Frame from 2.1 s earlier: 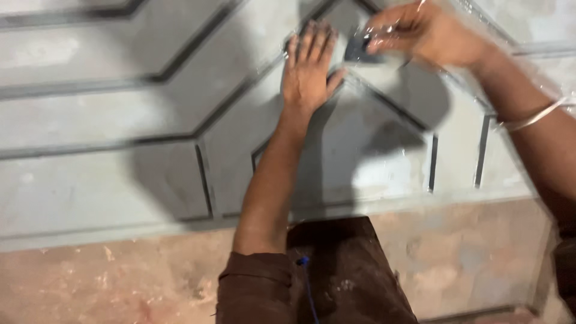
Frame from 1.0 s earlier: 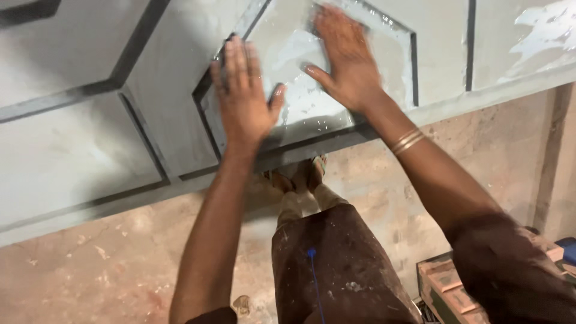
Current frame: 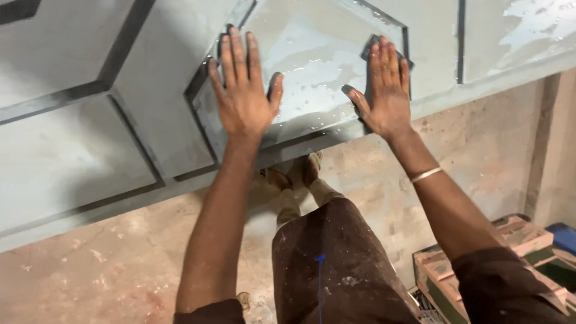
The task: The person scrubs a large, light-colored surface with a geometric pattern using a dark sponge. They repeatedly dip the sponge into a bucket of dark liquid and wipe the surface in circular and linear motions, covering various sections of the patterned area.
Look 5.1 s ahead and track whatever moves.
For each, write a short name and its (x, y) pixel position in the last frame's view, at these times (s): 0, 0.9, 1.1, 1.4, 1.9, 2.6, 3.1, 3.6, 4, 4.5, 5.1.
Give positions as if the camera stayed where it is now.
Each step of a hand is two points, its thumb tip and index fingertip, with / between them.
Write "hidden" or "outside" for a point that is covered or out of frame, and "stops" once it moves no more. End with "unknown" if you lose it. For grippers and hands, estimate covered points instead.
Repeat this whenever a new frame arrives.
small dark sponge pad: (385, 54) (373, 48) (381, 53) (392, 59) (395, 91) (322, 121) (279, 138) (301, 124) (286, 82) (277, 61) hidden
left hand: (281, 73)/(250, 34) (284, 73)/(253, 33) (279, 71)/(247, 34) (285, 75)/(255, 36) (284, 79)/(258, 42) (339, 76)/(324, 37) (344, 74)/(334, 42) (327, 64)/(321, 44) (309, 90)/(272, 76) (325, 69)/(275, 59) (266, 73)/(236, 100)
right hand: (331, 80)/(364, 31) (322, 72)/(349, 24) (286, 47)/(314, 7) (345, 81)/(375, 37) (346, 101)/(387, 59) (347, 83)/(380, 47) (286, 171)/(284, 140) (300, 169)/(289, 139) (320, 83)/(316, 45) unknown

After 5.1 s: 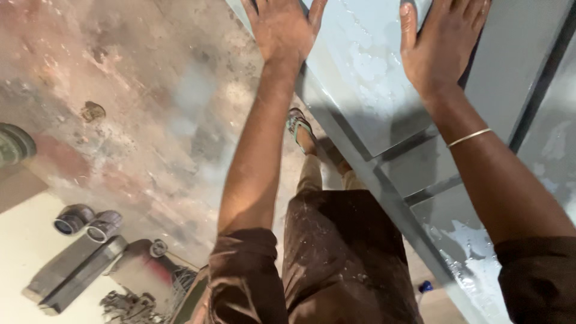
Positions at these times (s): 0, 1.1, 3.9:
left hand: (337, 15)/outside (345, 18)/(294, 4) unknown
right hand: (406, 20)/outside (407, 16)/outside (502, 11)/outside

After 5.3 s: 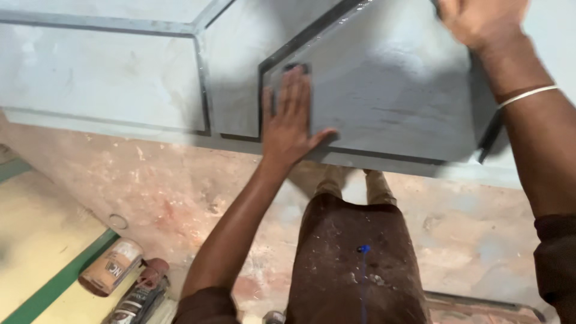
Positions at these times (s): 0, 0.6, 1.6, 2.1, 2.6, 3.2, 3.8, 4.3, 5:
small dark sponge pad: (295, 74) (276, 74) (280, 89) (402, 45) (377, 72) (351, 99) hidden hidden hidden
left hand: (341, 127)/(311, 75) (331, 113)/(294, 66) (326, 114)/(278, 74) (398, 94)/(395, 50) (328, 63)/(326, 25) (350, 45)/(354, 11) (349, 41)/(352, 26) (349, 38)/(347, 32) (361, 70)/(371, 25)

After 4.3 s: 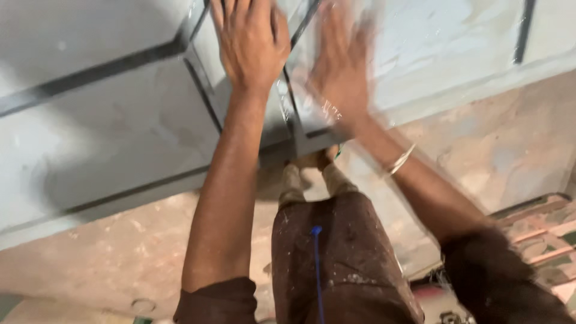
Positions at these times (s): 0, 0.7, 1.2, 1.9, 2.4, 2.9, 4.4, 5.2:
left hand: (279, 9)/(273, 4) (307, 34)/outside (310, 47)/outside (292, 38)/(289, 1) (295, 39)/outside (271, 33)/outside (304, 129)/(269, 100) (332, 43)/outside
right hand: (296, 73)/(320, 30) (325, 46)/(350, 12) (336, 9)/outside (338, 68)/(356, 14) (305, 97)/(311, 61) unknown

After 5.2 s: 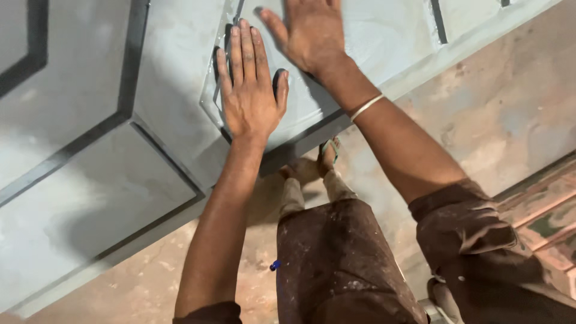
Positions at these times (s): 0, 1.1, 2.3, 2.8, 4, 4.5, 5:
left hand: (284, 69)/(249, 29) (261, 76)/(235, 40) outside outside unknown
right hand: (279, 17)/(295, 3) (289, 145)/(274, 102) unknown

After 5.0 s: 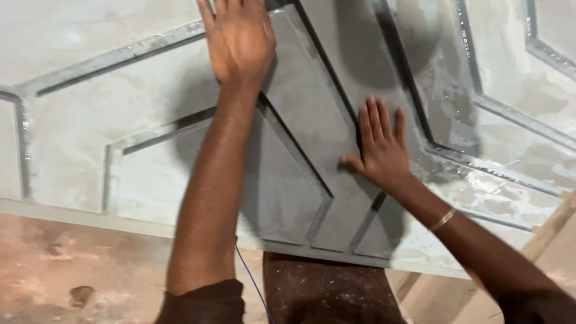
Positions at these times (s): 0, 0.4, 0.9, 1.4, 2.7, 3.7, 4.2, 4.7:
left hand: (263, 12)/outside (274, 3)/outside unknown
right hand: (336, 158)/(360, 96) (340, 130)/(359, 71) (329, 70)/(348, 26) (319, 54)/(338, 12) (373, 104)/(409, 73) (348, 64)/(391, 35) (342, 63)/(393, 36) (365, 54)/(416, 26)

